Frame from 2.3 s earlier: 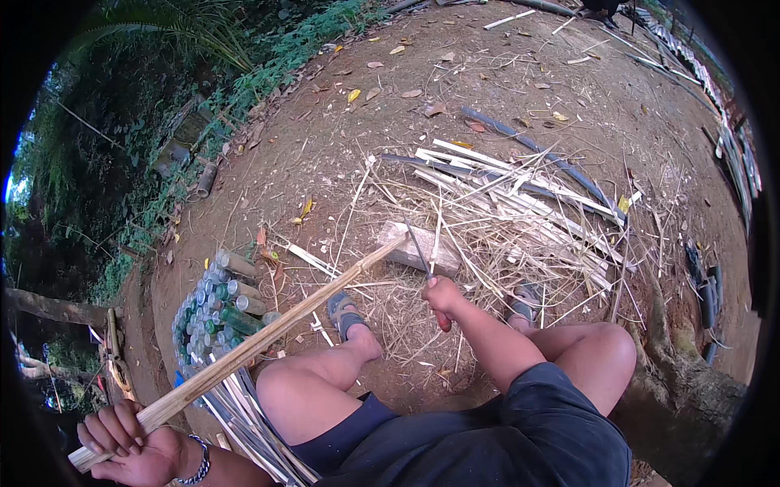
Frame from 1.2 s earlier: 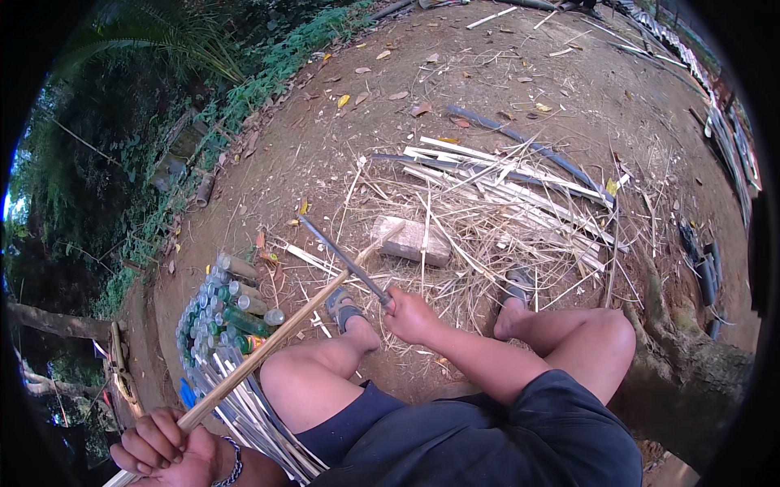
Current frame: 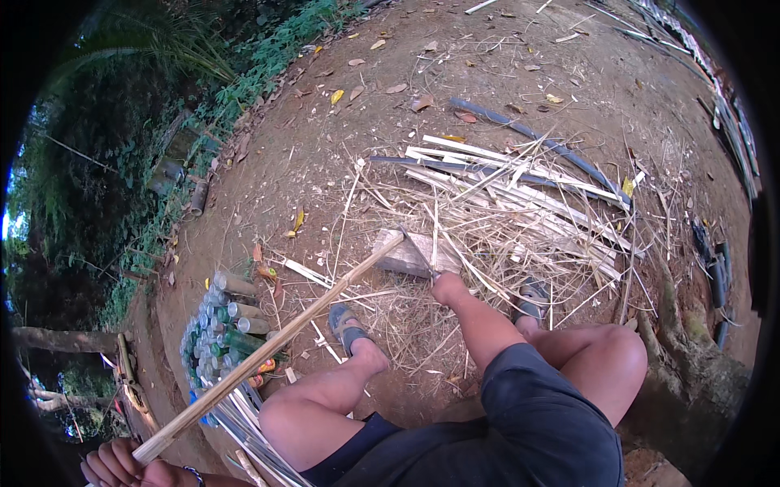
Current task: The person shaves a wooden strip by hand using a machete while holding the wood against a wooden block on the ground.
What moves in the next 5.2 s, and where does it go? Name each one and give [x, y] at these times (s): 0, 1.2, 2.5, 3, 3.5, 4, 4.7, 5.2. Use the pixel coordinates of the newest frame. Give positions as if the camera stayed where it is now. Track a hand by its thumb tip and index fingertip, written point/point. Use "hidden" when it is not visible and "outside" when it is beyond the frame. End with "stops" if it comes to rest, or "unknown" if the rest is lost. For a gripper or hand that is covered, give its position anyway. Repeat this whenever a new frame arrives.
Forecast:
long split bamboo strip: [262, 353] [227, 367] [243, 395] [240, 420] [242, 429] [244, 442] [209, 463] [250, 376]
machete with reddish handle: [423, 259] [447, 287] [343, 289] [323, 293] [398, 283] [337, 291] [447, 273] [461, 292]
right hand: [427, 287]/[434, 289] [441, 314]/[444, 315] [374, 335]/[376, 326] [367, 334]/[367, 323] [387, 315]/[391, 308] [386, 318]/[390, 308] [448, 306]/[451, 304] [465, 310]/[469, 310]

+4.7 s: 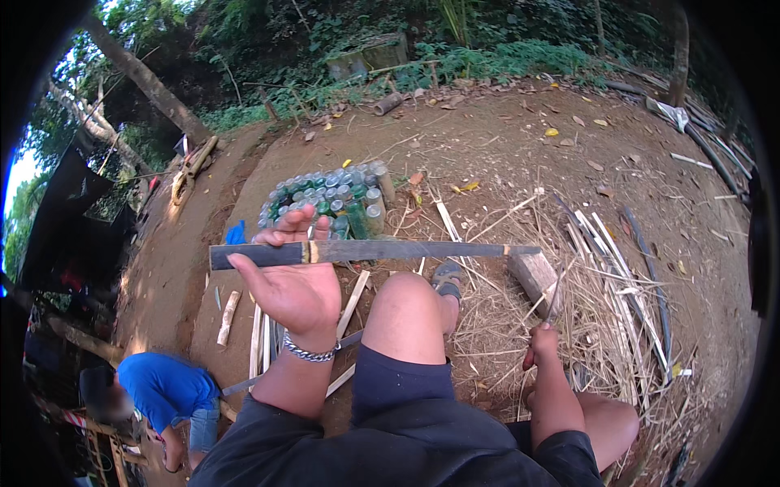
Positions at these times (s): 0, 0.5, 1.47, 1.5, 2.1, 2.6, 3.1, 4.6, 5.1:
long split bamboo strip: [372, 250] [395, 241] [385, 250] [384, 250] [411, 236] [417, 240] [411, 238] [419, 228] [419, 230]
machete with reddish handle: [550, 307] [543, 329] [537, 306] [536, 302] [487, 250] [485, 239] [521, 265] [528, 275] [531, 280]
left hand: [224, 262]/[270, 245] [235, 227]/[258, 218] [227, 228]/[243, 225] [224, 228]/[240, 222] [222, 174]/[247, 176] [224, 165]/[247, 174] [229, 169]/[246, 177] [238, 137]/[252, 150] [231, 151]/[253, 160]
right hand: [530, 329]/[533, 330] [537, 342]/[535, 347] [525, 328]/[528, 330] [523, 325]/[526, 326] [502, 294]/[504, 291] [499, 290]/[503, 288] [516, 298]/[518, 298] [525, 305]/[526, 305] [524, 303]/[526, 304]

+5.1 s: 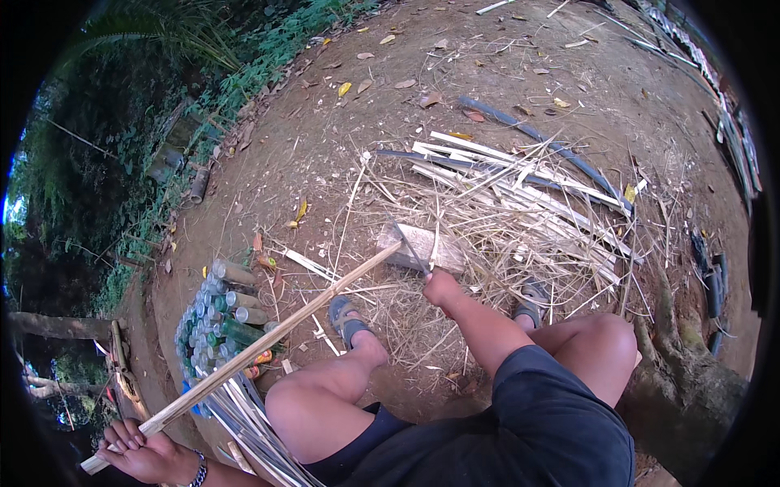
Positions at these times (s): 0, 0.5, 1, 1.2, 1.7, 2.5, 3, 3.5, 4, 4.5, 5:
long split bamboo strip: [251, 353] [266, 359] [253, 362] [250, 361] [255, 355] [256, 355] [249, 361] [247, 366] [256, 369] [258, 358] [256, 349]
machete with reddish handle: [416, 256] [425, 259] [389, 264] [331, 281] [383, 264] [418, 254] [401, 275] [351, 281] [360, 280] [348, 283] [425, 259]
left hand: [100, 450]/[111, 444] [116, 482]/[128, 471] [110, 460]/[125, 456] [106, 448]/[127, 454] [103, 442]/[126, 452] [107, 444]/[118, 442] [122, 474]/[133, 454] [123, 486]/[129, 457] outside/[139, 470] [120, 486]/[128, 458] [110, 473]/[120, 444]
right hand: [426, 283]/[430, 280] [436, 289]/[439, 286] [408, 301]/[412, 298] [381, 314]/[383, 309] [411, 299]/[415, 295] [432, 282]/[436, 281] [414, 309]/[419, 305] [393, 314]/[395, 308] [401, 315]/[403, 311] [405, 308]/[405, 303] [438, 291]/[442, 288]

